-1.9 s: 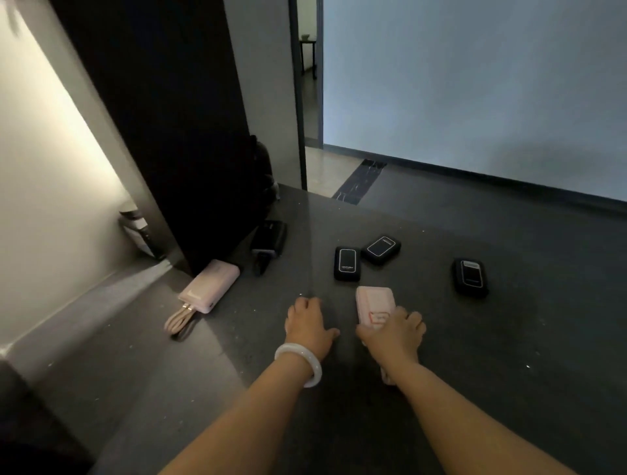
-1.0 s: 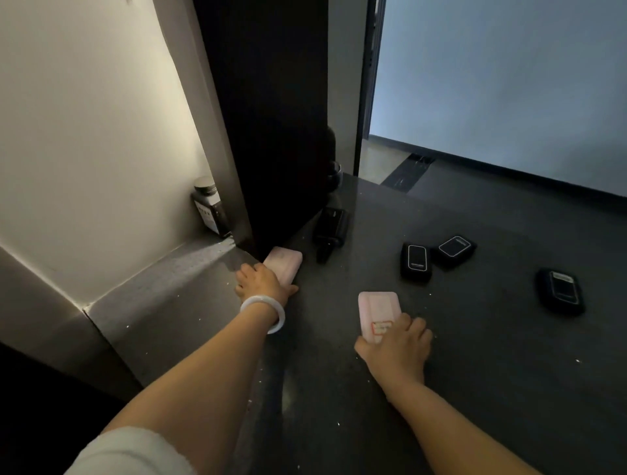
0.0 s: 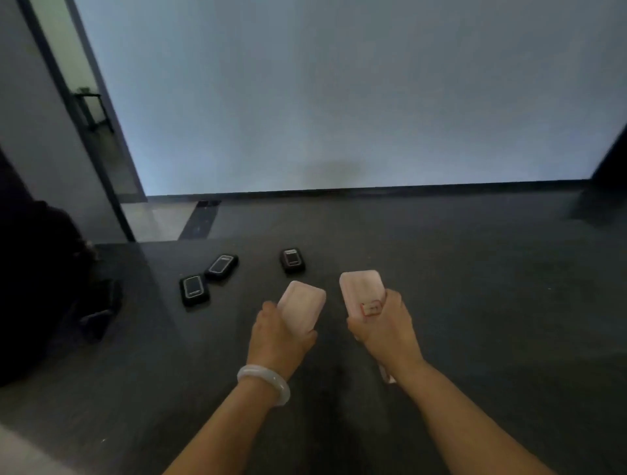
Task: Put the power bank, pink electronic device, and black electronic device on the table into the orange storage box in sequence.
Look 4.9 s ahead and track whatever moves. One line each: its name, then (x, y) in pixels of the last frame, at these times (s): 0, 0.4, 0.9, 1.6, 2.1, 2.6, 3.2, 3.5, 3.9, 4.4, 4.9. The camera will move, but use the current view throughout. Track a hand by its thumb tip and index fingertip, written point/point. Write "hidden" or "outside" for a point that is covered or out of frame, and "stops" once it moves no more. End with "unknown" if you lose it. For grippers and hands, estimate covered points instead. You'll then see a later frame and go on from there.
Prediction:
pink power bank with red-bordered sticker: (364, 298) outside outside outside outside outside stops
plain pink power bank: (299, 309) (587, 360) outside outside outside outside hidden hidden hidden outside hidden
left hand: (315, 333)/(284, 313) (623, 406)/(550, 351) outside outside outside outside outside unknown
right hand: (346, 321)/(377, 299) outside outside outside outside unknown

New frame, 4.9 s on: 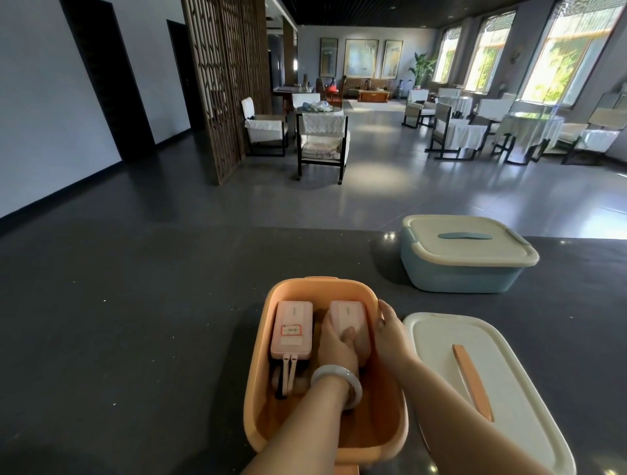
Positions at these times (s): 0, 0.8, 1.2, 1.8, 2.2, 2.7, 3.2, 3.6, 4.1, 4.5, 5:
plain pink power bank: (350, 328) (340, 345) stops
left hand: (352, 328)/(333, 310) (242, 322)/(235, 299) outside unknown
right hand: (377, 315)/(380, 298) (265, 318)/(268, 298) (111, 430)/(98, 397) unknown

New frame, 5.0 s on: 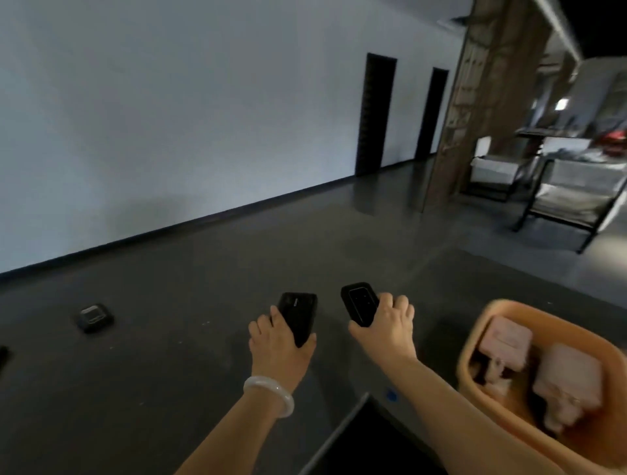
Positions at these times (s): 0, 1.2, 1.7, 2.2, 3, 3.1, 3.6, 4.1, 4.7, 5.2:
black power bank with strap: (296, 316) (513, 315) (513, 315) (513, 314) (529, 318) (530, 320) (527, 312) (517, 325) (511, 326) (511, 326)
small black device with silver outline: (361, 304) (566, 359) (571, 360) (573, 358) (577, 362) stops
left hand: (313, 327)/(269, 302) (529, 333)/(493, 292) (530, 332)/(491, 293) (527, 331)/(489, 292) (545, 337)/(504, 295) (547, 337)/(505, 298) (537, 328)/(502, 294) (505, 321)/(472, 294) (497, 318)/(486, 301) (495, 315)/(485, 302)
right hand: (350, 319)/(377, 297) (546, 355)/(596, 366) (553, 351)/(610, 360) (559, 348)/(620, 357) (592, 359)/outside (591, 358)/outside (534, 309)/(524, 318) (530, 323)/(527, 328) (522, 325)/(535, 324) (523, 327)/(539, 325)

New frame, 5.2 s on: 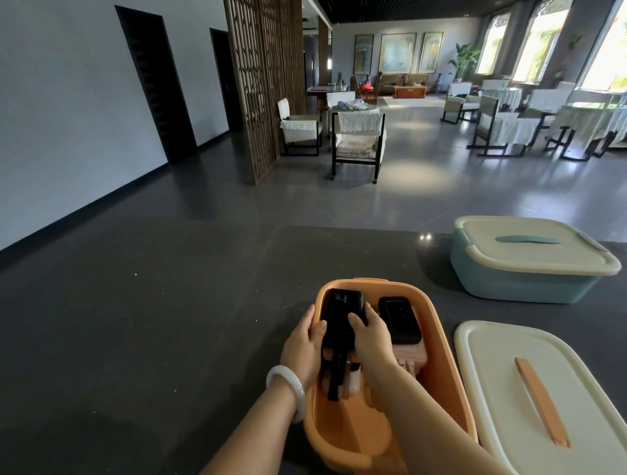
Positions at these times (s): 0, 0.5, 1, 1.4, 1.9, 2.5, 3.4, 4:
left hand: (323, 317)/(312, 300) (323, 318)/(311, 301) (323, 319)/(312, 300) (254, 339)/(249, 336) outside unknown
right hand: (351, 312)/(364, 298) (350, 313)/(362, 299) (353, 311)/(367, 297) (275, 305)/(282, 283) outside unknown

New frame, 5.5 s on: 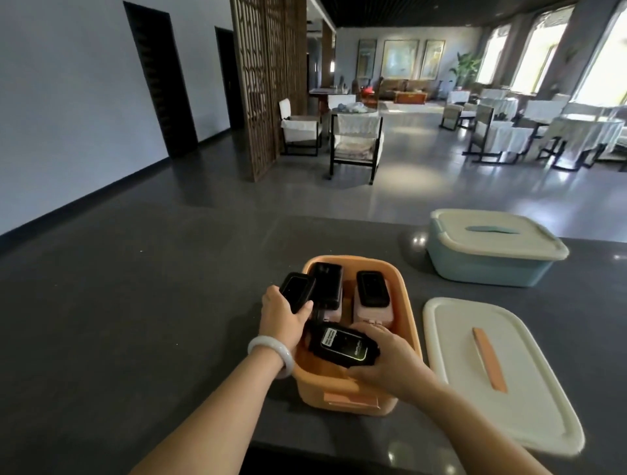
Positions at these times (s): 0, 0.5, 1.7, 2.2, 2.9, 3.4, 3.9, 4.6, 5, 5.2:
small black device with silver outline: (295, 293) (295, 293) (293, 295) (294, 295) (322, 306) (337, 308) (353, 356) (330, 365) stops
small black device with white sticker: (345, 345) (329, 358) (321, 368) (320, 367) (316, 358) (316, 358) (316, 358) hidden hidden hidden
left hand: (309, 299)/(286, 292) (308, 303)/(284, 289) (309, 306)/(282, 287) (309, 305)/(283, 287) (328, 324)/(316, 286) (331, 332)/(320, 280) (303, 306)/(296, 288) stops
right hand: (343, 371)/(344, 326) (340, 376)/(329, 345) (336, 395)/(328, 351) (334, 397)/(328, 349) (342, 321)/(329, 272) (350, 325)/(345, 288) (359, 370)/(354, 336) (337, 385)/(341, 357) (337, 386)/(336, 356) (337, 390)/(335, 354)

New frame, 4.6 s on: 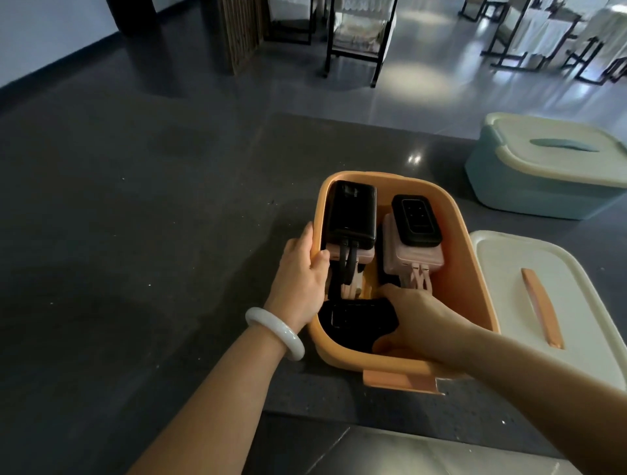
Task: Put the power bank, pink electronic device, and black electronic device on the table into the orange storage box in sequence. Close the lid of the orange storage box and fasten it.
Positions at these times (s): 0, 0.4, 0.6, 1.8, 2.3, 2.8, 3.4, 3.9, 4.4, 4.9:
cream lid with orange handle: (542, 308) (542, 308) (542, 308) (542, 308) (542, 308) (542, 308) (542, 308) (542, 308) (552, 316) (585, 321)
left hand: (323, 245)/(313, 217) (323, 245)/(313, 217) (323, 246)/(314, 217) (322, 245)/(311, 215) (329, 247)/(320, 227) (449, 261)/(438, 252) (569, 327)/(555, 311) (523, 319)/(478, 300) (534, 341)/(484, 323) (551, 340)/(524, 313)
right hand: (369, 344)/(373, 308) (368, 343)/(366, 306) (366, 347)/(360, 301) (373, 345)/(367, 316) (402, 320)/(395, 312) (542, 311)/(532, 285) outside (604, 343)/(597, 331) (607, 344)/(622, 345) outside

